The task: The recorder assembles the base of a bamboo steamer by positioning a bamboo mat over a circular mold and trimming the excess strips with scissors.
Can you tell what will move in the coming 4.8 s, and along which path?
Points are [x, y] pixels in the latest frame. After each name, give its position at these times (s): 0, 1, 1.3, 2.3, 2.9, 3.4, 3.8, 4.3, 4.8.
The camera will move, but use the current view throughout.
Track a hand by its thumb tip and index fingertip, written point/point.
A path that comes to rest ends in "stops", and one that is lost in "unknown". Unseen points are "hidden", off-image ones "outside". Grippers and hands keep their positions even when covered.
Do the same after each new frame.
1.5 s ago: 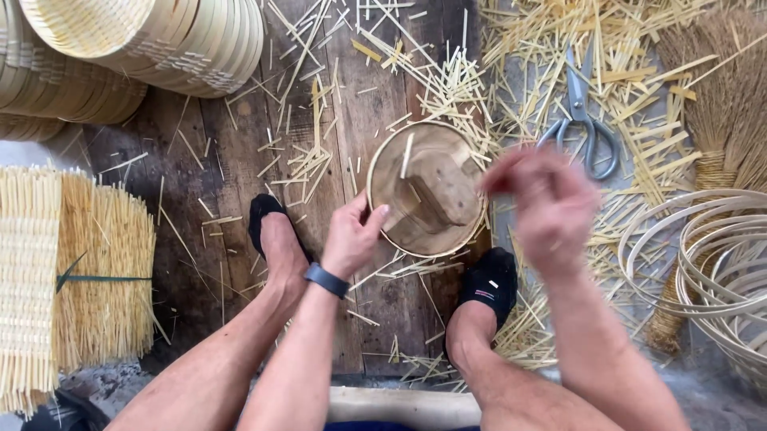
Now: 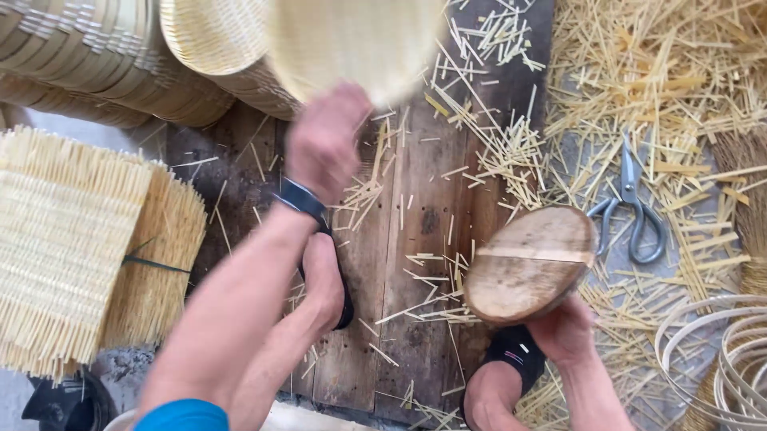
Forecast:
round wooden mold: [530, 263] [481, 222] [476, 212] hidden hidden hidden hidden hidden hidden
round woven bamboo tray: [355, 30] [239, 21] stops
woven bamboo mat: [60, 245] [60, 245] [43, 245] [466, 189] [469, 209] [487, 218] stops
bamboo ring: hidden hidden hidden hidden hidden hidden outside [556, 236] [511, 261]
left hand: [345, 110]/[365, 98] [288, 157]/[281, 138] [316, 231]/[334, 237] [418, 266]/[432, 243] [413, 215]/[405, 202] [415, 203]/[375, 165] [483, 200]/[463, 166] [461, 163]/[498, 168] [447, 172]/[452, 187]
right hand: [561, 283]/[536, 257] [511, 257]/[502, 246] [499, 265]/[485, 271] [605, 240]/[551, 226] [542, 243]/[557, 232] [719, 387]/[728, 388] outside [722, 301]/[712, 258] [614, 218]/[597, 232]

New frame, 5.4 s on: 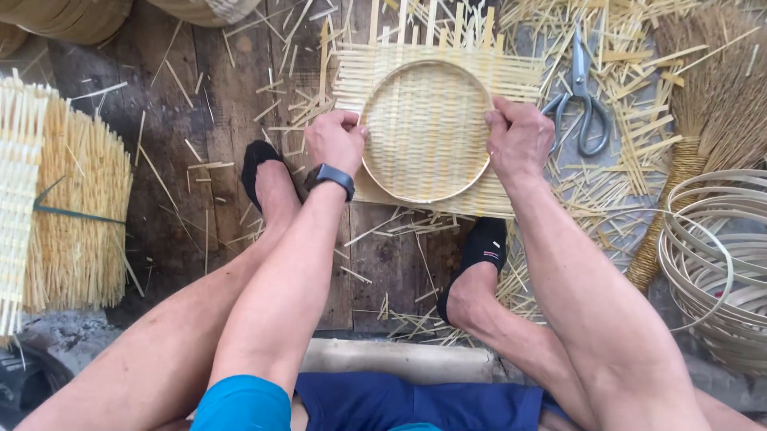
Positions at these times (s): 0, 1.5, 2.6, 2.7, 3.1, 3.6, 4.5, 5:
round wooden mold: hidden hidden hidden hidden [440, 136] [442, 120] [417, 132] [435, 142]
woven bamboo mat: [431, 123] [431, 116] [425, 140] [437, 119] [443, 132] [444, 122] [419, 131] [434, 141]
bamboo ring: [425, 131] [431, 132] [424, 141] [436, 120] [440, 136] [442, 123] [419, 135] [434, 145]
large metal scissors: [579, 91] [579, 91] [579, 91] [579, 91] [579, 91] [555, 103] [508, 148] [523, 137]
left hand: [362, 132]/[356, 121] [427, 76]/[422, 53] [425, 80]/[410, 65] [444, 84]/[428, 58] [423, 190]/[442, 179] [450, 187]/[466, 126] [451, 156]/[421, 112] [445, 164]/[436, 111]
right hand: [489, 118]/[496, 100] [395, 196]/[407, 123] [517, 42]/[496, 47] [594, 44]/[569, 56] [563, 177]/[567, 171] [529, 162]/[554, 145] [502, 170]/[530, 171] [534, 148]/[551, 152]

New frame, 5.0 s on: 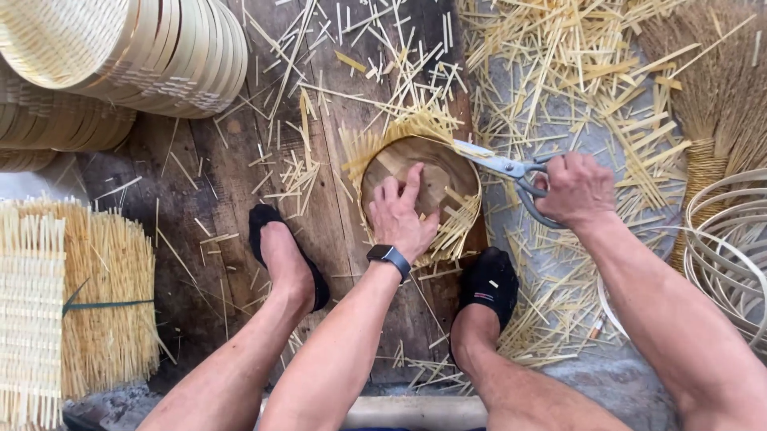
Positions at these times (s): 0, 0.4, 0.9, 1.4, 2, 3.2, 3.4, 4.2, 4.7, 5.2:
round wooden mold: [419, 189] [425, 192] [427, 195] [426, 200] [424, 207] [415, 200] [416, 202] [421, 210] [424, 202] [422, 194]
woven bamboo mat: [417, 189] [424, 192] [427, 195] [424, 200] [422, 205] [413, 200] [414, 202] [419, 210] [422, 202] [421, 194]
bamboo ring: [419, 192] [425, 195] [427, 195] [426, 200] [424, 207] [413, 200] [414, 202] [419, 210] [422, 202] [421, 194]
large metal scissors: [515, 170] [518, 165] [502, 163] [503, 164] [499, 168] [500, 163] [519, 178] [508, 174] [492, 162] [498, 163]
left hand: [435, 208]/[415, 159] [427, 224]/[431, 172] [412, 227]/[444, 180] [454, 229]/[449, 197] [430, 251]/[443, 218] [423, 223]/[403, 174] [426, 223]/[404, 170] [417, 231]/[432, 180] [442, 198]/[376, 125] [451, 216]/[383, 168]
right hand: [537, 174]/[559, 176] [536, 176]/[561, 174] [531, 168]/[542, 167] [535, 163]/[551, 166] [522, 173]/[548, 169] [523, 169]/[540, 168] [537, 192]/[561, 183] [533, 175]/[543, 180] [508, 182]/[533, 162] [525, 181]/[544, 171]

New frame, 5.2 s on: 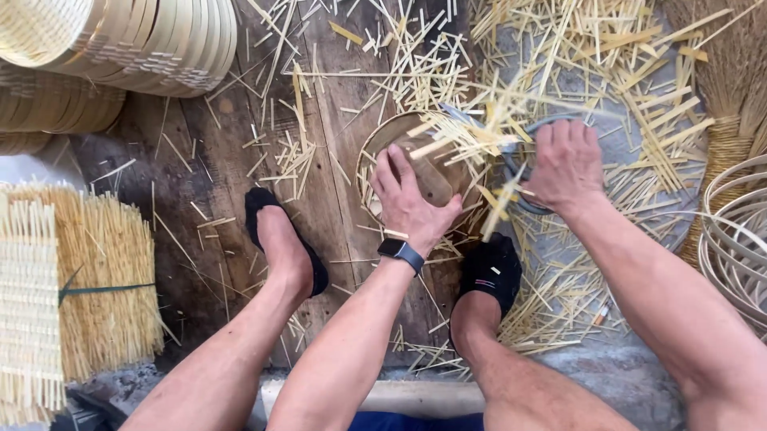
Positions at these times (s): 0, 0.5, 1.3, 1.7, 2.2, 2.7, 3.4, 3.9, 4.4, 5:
round wooden mold: [423, 175] [425, 177] [422, 184] [428, 180] [458, 174] [458, 175] [448, 170] [466, 226] [559, 231] [513, 237]
woven bamboo mat: [422, 175] [423, 177] [421, 185] [425, 182] [452, 178] [455, 176] [448, 170] [470, 190] [382, 165] [389, 156]
bamboo ring: [422, 175] [423, 177] [421, 185] [425, 182] [452, 178] [455, 176] [448, 170] [470, 189] [382, 165] [389, 155]
large metal scissors: [503, 141] [511, 145] [586, 204] [607, 103] [577, 109] stops
left hand: [453, 198]/[382, 148] [441, 213]/[405, 134] [372, 140]/[360, 137] [405, 141]/[385, 127] [459, 112]/[448, 114] [389, 161]/[385, 166] [409, 208]/[417, 205] [454, 226]/[437, 182] [308, 171]/[332, 162] [347, 223]/[366, 203]
right hand: [532, 159]/[553, 148] [542, 163]/[558, 152] [582, 226]/[601, 229] [578, 148]/[607, 153] [502, 164]/[507, 162] [506, 198]/[505, 201] [494, 203]/[491, 192] [478, 198]/[477, 178] [599, 198]/[537, 165] [604, 224]/[560, 169]

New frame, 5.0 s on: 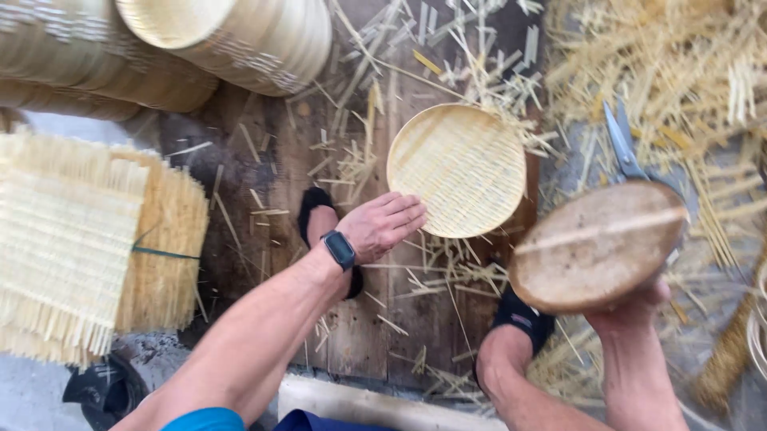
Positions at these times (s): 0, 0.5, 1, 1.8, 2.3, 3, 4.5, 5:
round wooden mold: [599, 245] [584, 244] [489, 214] [450, 200] [439, 217] hidden hidden hidden
woven bamboo mat: [457, 170] outside outside hidden hidden hidden hidden hidden
bamboo ring: [457, 170] outside outside hidden hidden hidden hidden hidden
woven bamboo mat: [60, 245] [60, 245] [60, 245] [57, 226] [356, 135] [477, 190] [507, 209] [507, 209]
bamboo ring: [752, 348] [752, 348] [752, 348] [752, 348] [752, 348] [752, 348] [562, 239] [562, 240]
left hand: [397, 225]/[421, 210] [193, 10]/[207, 8] [404, 140]/[404, 163] [109, 224]/[85, 216] [326, 212]/[331, 196] [410, 195]/[404, 181] [484, 155]/[480, 183] [484, 195]/[503, 220]
right hand: [653, 271]/[612, 217] [640, 256]/[607, 234] [579, 212]/[534, 183] [523, 216]/[509, 219] [612, 182]/[549, 184] [541, 210]/[541, 198] [724, 182]/[714, 250] [723, 221]/[674, 256]

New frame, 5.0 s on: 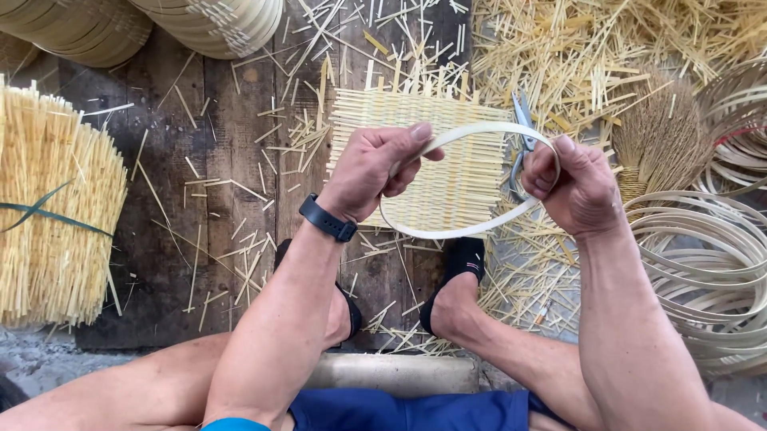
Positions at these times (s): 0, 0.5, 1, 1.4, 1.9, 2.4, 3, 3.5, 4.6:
bamboo ring: [470, 180] [437, 185] [702, 248] hidden hidden hidden hidden hidden hidden
bamboo ring: hidden hidden hidden [692, 250] [653, 102] [493, 166] [493, 272] [464, 149] [404, 153]
left hand: [418, 131]/[431, 156] [378, 106]/[397, 119] [374, 133]/[375, 128] [374, 145]/[372, 135] [432, 129]/[435, 117] [425, 101]/[447, 116] [455, 99]/[441, 172] [369, 91]/[397, 115] [344, 143]/[340, 140]
right hand: [566, 139]/[542, 173] [496, 160]/[482, 158] [655, 249]/[669, 251] [658, 266]/[672, 269] outside/[762, 113] [569, 96]/[551, 111] [468, 171]/[462, 162] [583, 111]/[539, 119] [459, 154]/[465, 137]

